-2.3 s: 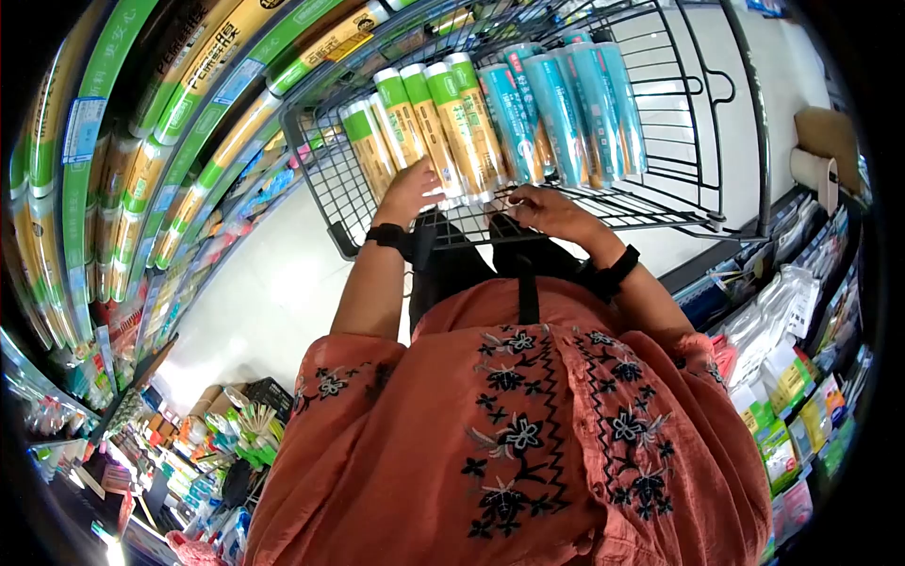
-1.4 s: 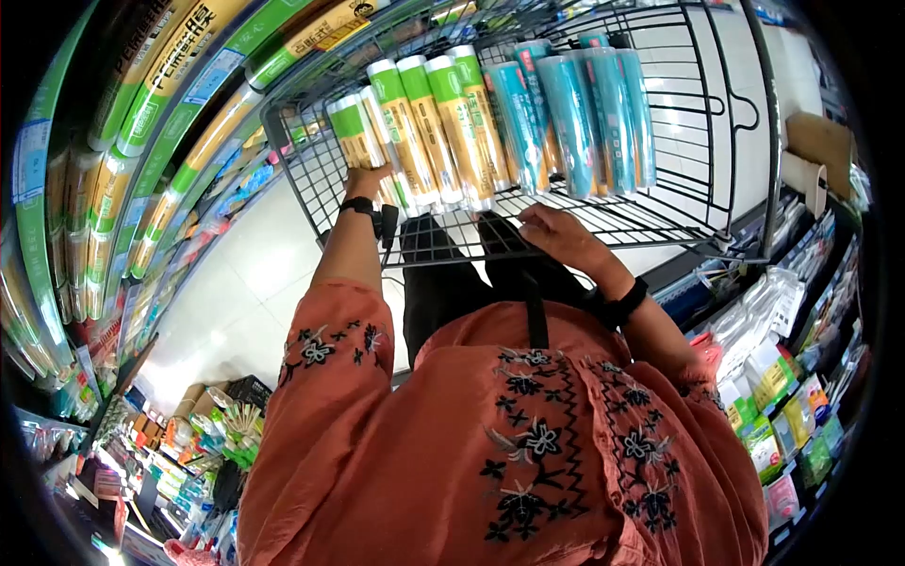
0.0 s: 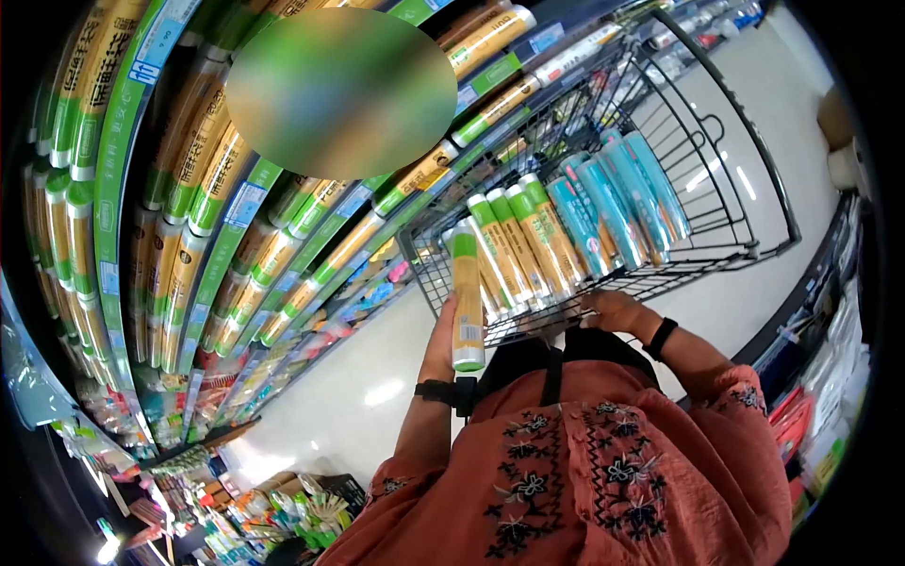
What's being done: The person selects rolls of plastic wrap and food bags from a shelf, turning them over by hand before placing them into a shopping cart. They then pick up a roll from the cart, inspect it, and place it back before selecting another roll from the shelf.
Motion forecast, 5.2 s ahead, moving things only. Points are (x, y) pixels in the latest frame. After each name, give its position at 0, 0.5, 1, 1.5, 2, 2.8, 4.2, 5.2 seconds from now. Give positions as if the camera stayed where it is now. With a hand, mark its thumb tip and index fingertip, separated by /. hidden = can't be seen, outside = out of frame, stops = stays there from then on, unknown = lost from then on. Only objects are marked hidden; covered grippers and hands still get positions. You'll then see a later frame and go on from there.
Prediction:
black wire shopping cart: (594, 198) (599, 208) (650, 181) (693, 166) (717, 154) (703, 127) (669, 113) (644, 107)
yellow roll with green ends: (467, 300) (465, 300) (519, 279) (549, 265) (576, 235) (600, 179) (577, 166) (577, 166)
left hand: (450, 293)/(478, 299) (450, 297)/(473, 302) (510, 276)/(529, 282) (546, 255)/(561, 265) (580, 221)/(592, 231) (604, 174)/(613, 180) (541, 243)/(540, 255) (461, 197)/(462, 200)
right hand: (584, 325)/(583, 308) (599, 313)/(602, 298) (634, 293)/(636, 280) (664, 276)/(669, 267) (698, 255)/(701, 248) (709, 220)/(714, 217) (590, 213)/(589, 212) (542, 192)/(542, 190)

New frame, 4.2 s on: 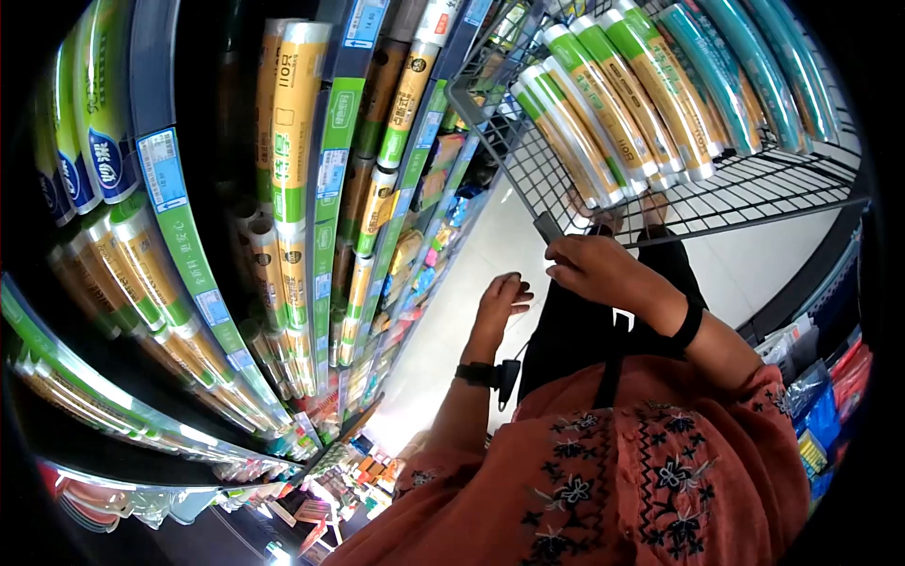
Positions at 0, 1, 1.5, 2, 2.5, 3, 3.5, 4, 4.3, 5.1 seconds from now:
black wire shopping cart: (676, 106) (655, 95) stops
left hand: (513, 275)/(521, 277) (386, 294)/(394, 281) (334, 339)/(342, 323) (296, 353)/(299, 338) (275, 354)/(278, 337) (277, 356)/(279, 342) (279, 359)/(283, 343) (273, 363)/(277, 346) (266, 368)/(270, 350) (245, 358)/(251, 347)
right hand: (554, 271)/(556, 258) (471, 278)/(474, 263) (258, 238)/(265, 211) (224, 197)/(233, 184) (207, 176)/(214, 164) (191, 178)/(196, 167) (187, 182)/(192, 170) (175, 215)/(179, 208) (229, 192)/(229, 187) (212, 253)/(221, 253)

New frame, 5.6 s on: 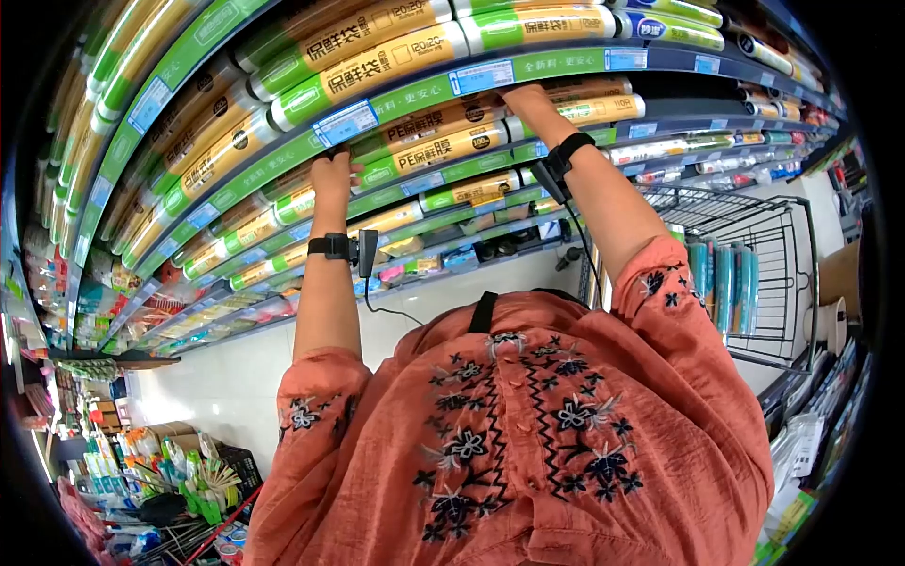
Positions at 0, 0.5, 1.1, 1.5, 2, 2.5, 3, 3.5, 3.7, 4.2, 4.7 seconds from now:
long yellow and green PE plastic wrap roll: hidden hidden hidden hidden hidden (518, 90) (523, 82) (532, 79) (535, 78) (539, 79) (531, 80)
left hand: (343, 151)/(348, 160) (350, 139)/(355, 156) (361, 144)/(353, 162) (359, 142)/(348, 156) (353, 132)/(344, 121) (363, 122)/(352, 110) (364, 97)/(353, 84) (372, 92)/(360, 79) (371, 95)/(359, 81) (380, 94)/(367, 79) (427, 106)/(415, 87)
right hand: (497, 90)/(499, 98) (489, 89)/(496, 102) (488, 93)/(499, 108) (491, 87)/(500, 96) (504, 76)/(506, 80) (544, 66)/(532, 64) (558, 77)/(547, 75) (578, 83)/(569, 82) (580, 83)/(572, 85) (581, 83)/(575, 83) (571, 84)/(567, 85)

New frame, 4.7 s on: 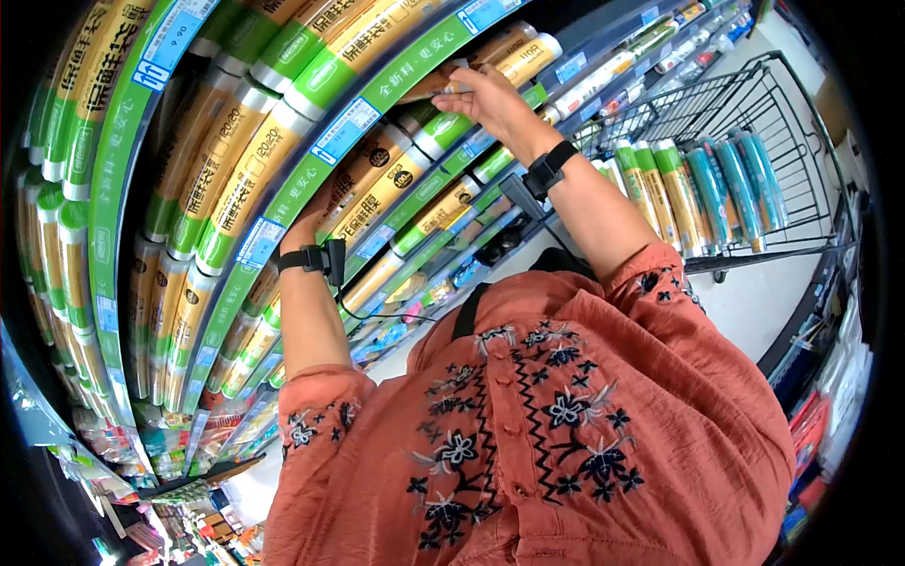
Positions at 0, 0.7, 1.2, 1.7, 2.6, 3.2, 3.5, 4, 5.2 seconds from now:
long yellow and green PE plastic wrap roll: (416, 91) (423, 83) (441, 75) (450, 68) (462, 61) stops
yellow wrap roll with white hollow end: hidden hidden hidden hidden hidden (363, 157) (342, 152) (348, 159) (357, 156)
left hand: (333, 176)/(315, 162) (317, 155)/(295, 145) (323, 159)/(298, 147) (319, 164)/(292, 150) (336, 151)/(315, 136) (339, 160)/(333, 154) (328, 145)/(315, 141) (321, 169)/(316, 157) (345, 169)/(336, 160)
right hand: (454, 71)/(458, 71) (469, 59)/(472, 62) (497, 56)/(489, 62) (509, 54)/(501, 59) (518, 50)/(510, 56) (515, 53)/(503, 59) (516, 56)/(503, 62) (514, 53)/(499, 60) (496, 47)/(499, 52)

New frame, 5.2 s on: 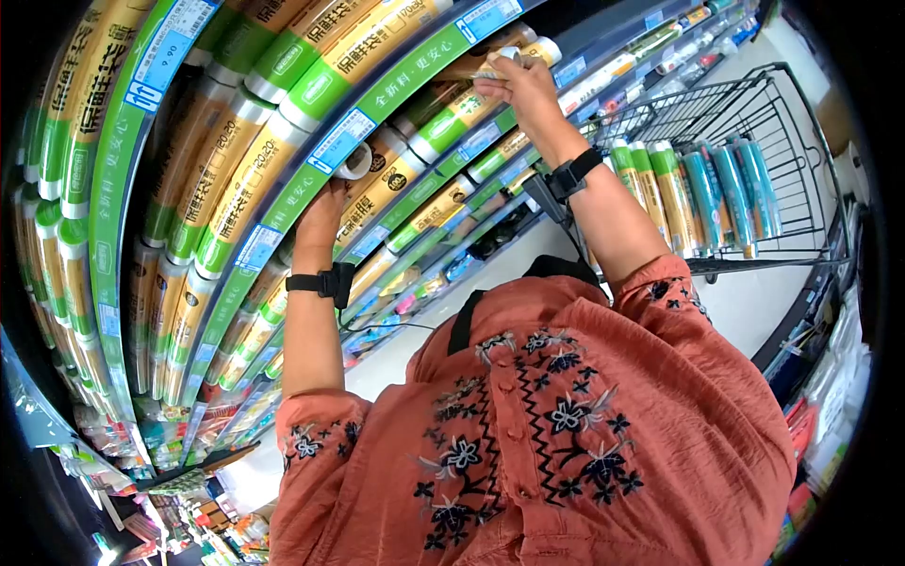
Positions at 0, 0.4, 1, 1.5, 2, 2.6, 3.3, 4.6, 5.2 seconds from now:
long yellow and green PE plastic wrap roll: (455, 69) (494, 47) hidden hidden hidden hidden hidden hidden hidden
left hand: (339, 171)/(329, 162) (338, 174)/(329, 163) (322, 179)/(312, 177) (335, 178)/(331, 169) (322, 182)/(320, 172) (315, 182)/(309, 167) (319, 183)/(318, 164) unknown
right hand: (494, 53)/(496, 57) (494, 54)/(500, 52) (466, 31)/(472, 12) (375, 99)/(382, 85) (368, 96)/(377, 81) (364, 88)/(374, 73) (371, 93)/(381, 76) (376, 108)/(387, 104) (401, 107)/(393, 100)

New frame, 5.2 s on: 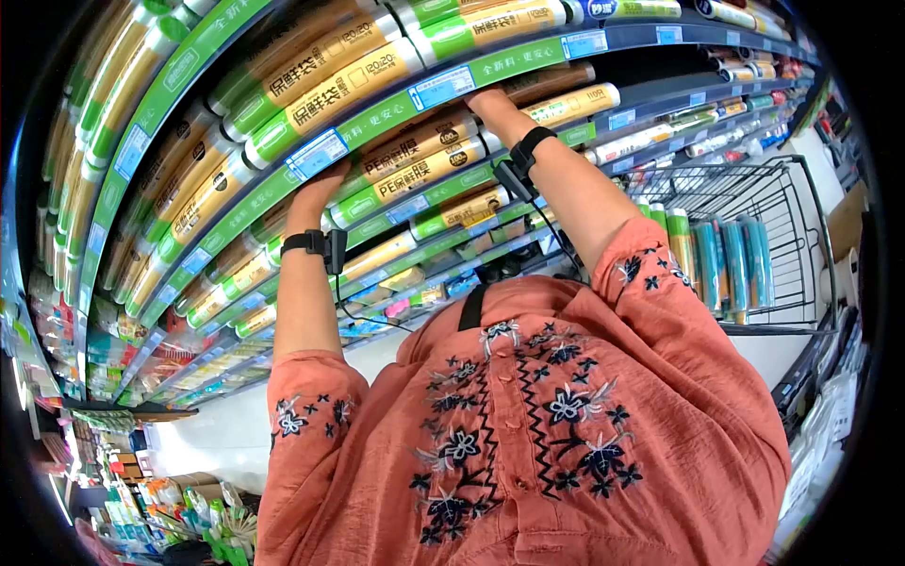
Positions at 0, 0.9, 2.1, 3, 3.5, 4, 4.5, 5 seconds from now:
long yellow and green PE plastic wrap roll: hidden hidden (565, 72) (563, 76) (535, 84) (431, 125) (406, 142) (406, 148)
left hand: (351, 156)/(338, 141) (350, 160)/(337, 149) (351, 168)/(337, 165) (356, 205)/(341, 193) (350, 203)/(335, 192) (314, 174)/(328, 178) (299, 184)/(319, 176) (308, 197)/(313, 188)
right hand: (472, 106)/(466, 98) (469, 102)/(468, 100) (563, 69)/(569, 60) (571, 66)/(582, 60) (580, 72)/(578, 69) (511, 87)/(505, 87) (489, 111)/(487, 95) (493, 100)/(488, 98)

